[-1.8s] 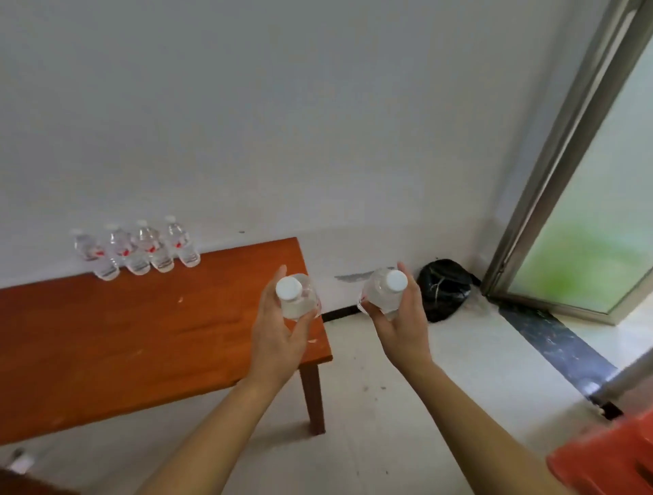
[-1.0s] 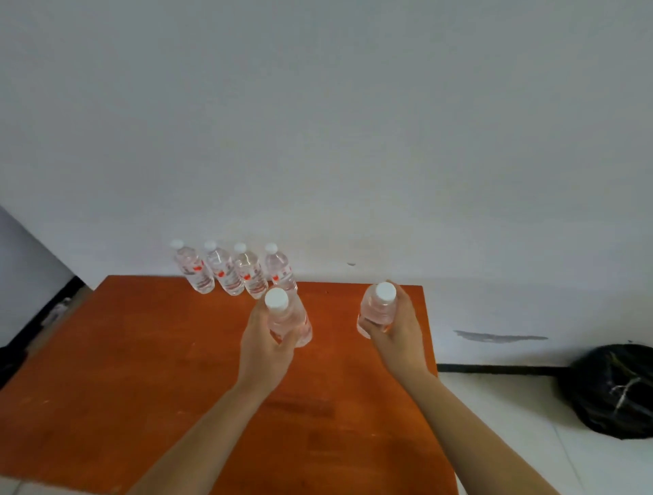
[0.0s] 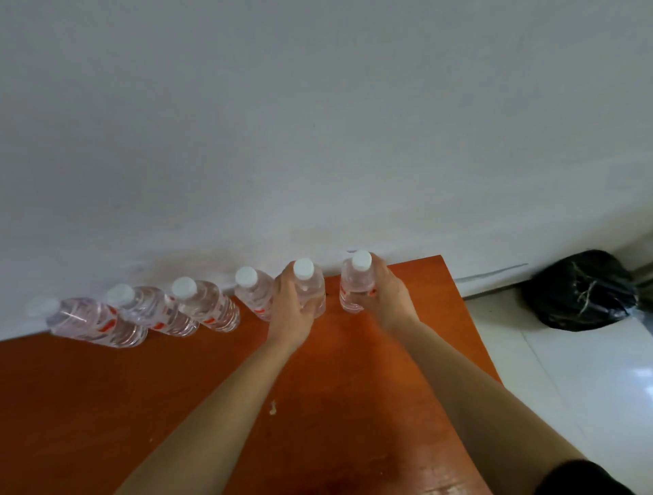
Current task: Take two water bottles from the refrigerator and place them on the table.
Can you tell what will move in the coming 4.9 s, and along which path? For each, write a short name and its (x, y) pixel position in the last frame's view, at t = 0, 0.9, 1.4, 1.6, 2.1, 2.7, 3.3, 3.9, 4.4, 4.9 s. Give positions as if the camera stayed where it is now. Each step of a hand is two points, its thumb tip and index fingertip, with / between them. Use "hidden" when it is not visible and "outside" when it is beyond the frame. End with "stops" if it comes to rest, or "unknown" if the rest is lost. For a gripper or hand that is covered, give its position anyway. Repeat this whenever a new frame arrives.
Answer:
left hand: (320, 295)/(300, 262) (322, 268)/(290, 232) (415, 319)/(395, 264) (635, 400)/(597, 299) unknown
right hand: (350, 298)/(363, 255) (379, 269)/(394, 224) (506, 354)/(543, 310) outside unknown

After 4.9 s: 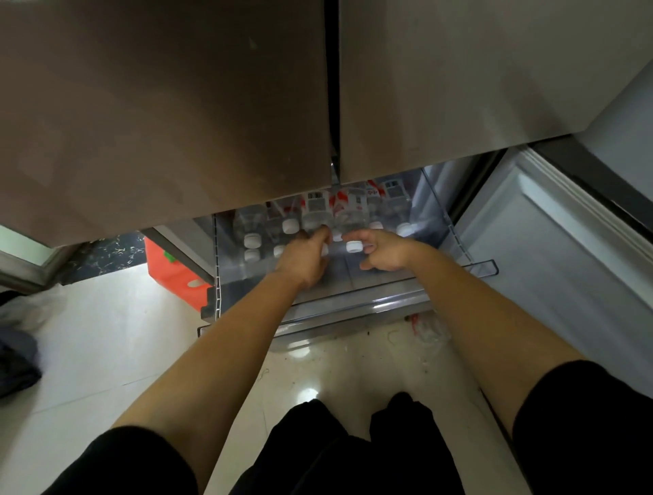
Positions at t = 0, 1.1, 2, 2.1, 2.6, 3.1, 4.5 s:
clear water bottle with white cap: (317, 218) (303, 255) outside outside hidden hidden hidden
clear water bottle with white cap: (351, 217) (389, 249) outside outside hidden hidden hidden
left hand: (325, 257)/(328, 239) (309, 239)/(289, 221) unknown
right hand: (362, 267)/(342, 239) (386, 216)/(393, 199) outside outside unknown

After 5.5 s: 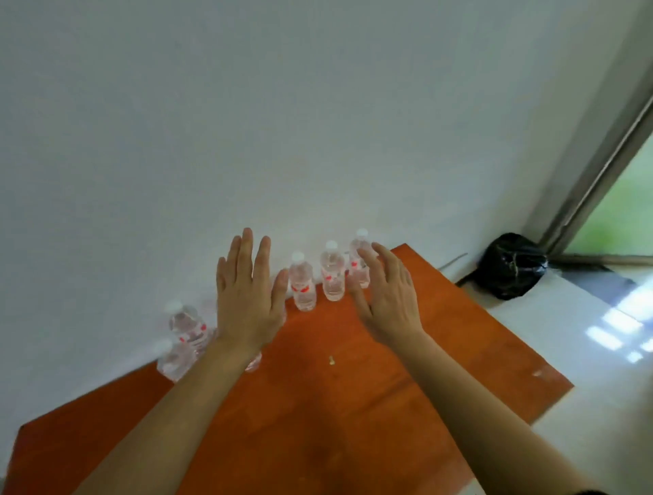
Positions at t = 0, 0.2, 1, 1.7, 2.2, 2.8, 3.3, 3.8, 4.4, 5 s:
left hand: (282, 268)/(265, 239) (498, 272)/(468, 225) unknown
right hand: (351, 276)/(361, 251) (567, 303)/(597, 265) unknown

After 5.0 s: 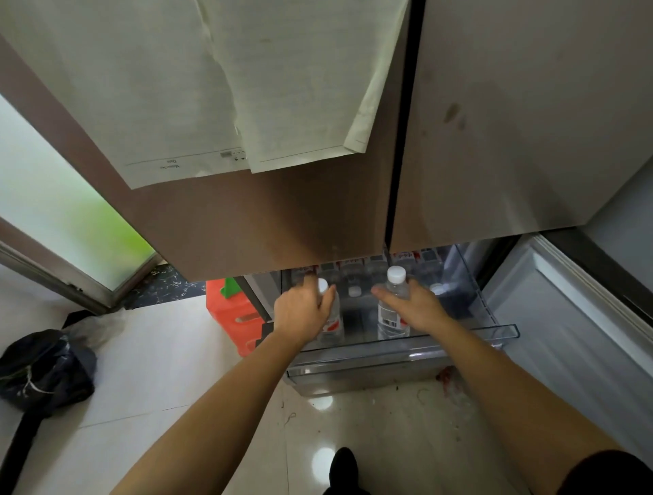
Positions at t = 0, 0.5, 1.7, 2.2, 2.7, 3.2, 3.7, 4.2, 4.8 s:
clear water bottle with white cap: (329, 311) (335, 308) outside hidden hidden hidden hidden hidden hidden
clear water bottle with white cap: (394, 304) (392, 301) outside hidden hidden hidden hidden hidden hidden
left hand: (332, 284)/(317, 285) (347, 293)/(338, 295) unknown
right hand: (369, 290)/(390, 290) (376, 321)/(393, 286) outside unknown

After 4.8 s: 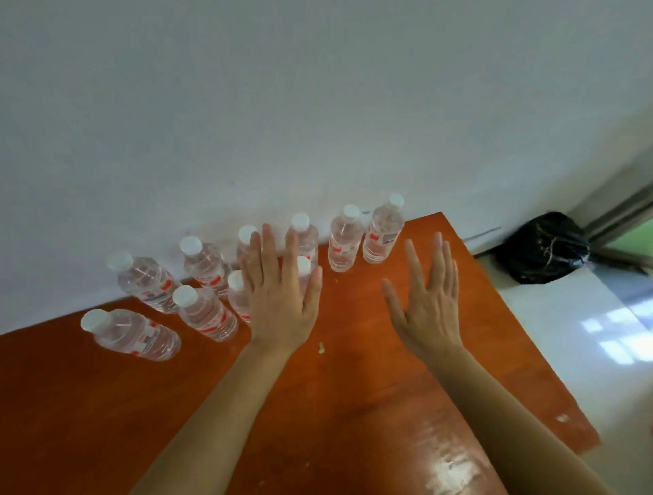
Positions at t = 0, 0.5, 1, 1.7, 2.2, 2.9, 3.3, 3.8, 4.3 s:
left hand: (314, 266)/(288, 229) outside unknown
right hand: (387, 279)/(411, 240) outside unknown

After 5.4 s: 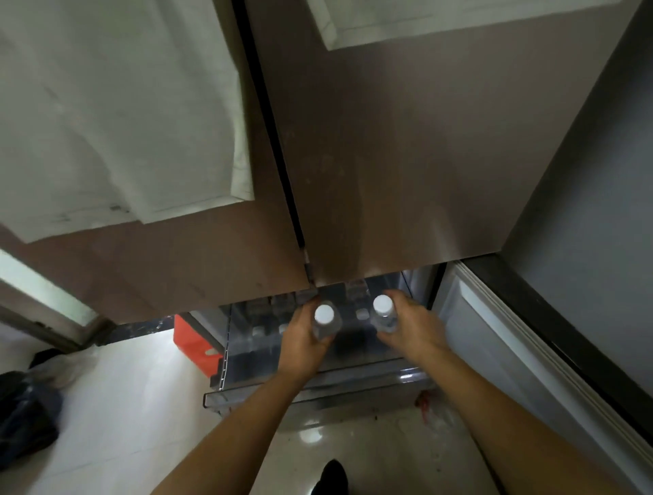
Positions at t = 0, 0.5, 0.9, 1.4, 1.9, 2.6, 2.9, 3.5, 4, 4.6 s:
clear water bottle with white cap: (325, 319) (171, 419) outside hidden hidden hidden hidden hidden hidden hidden
clear water bottle with white cap: (384, 312) (265, 377) outside hidden hidden hidden hidden hidden hidden hidden
left hand: (338, 329)/(323, 302) (191, 439)/(142, 417) outside unknown
right hand: (374, 331)/(385, 294) (271, 406)/(255, 356) outside unknown

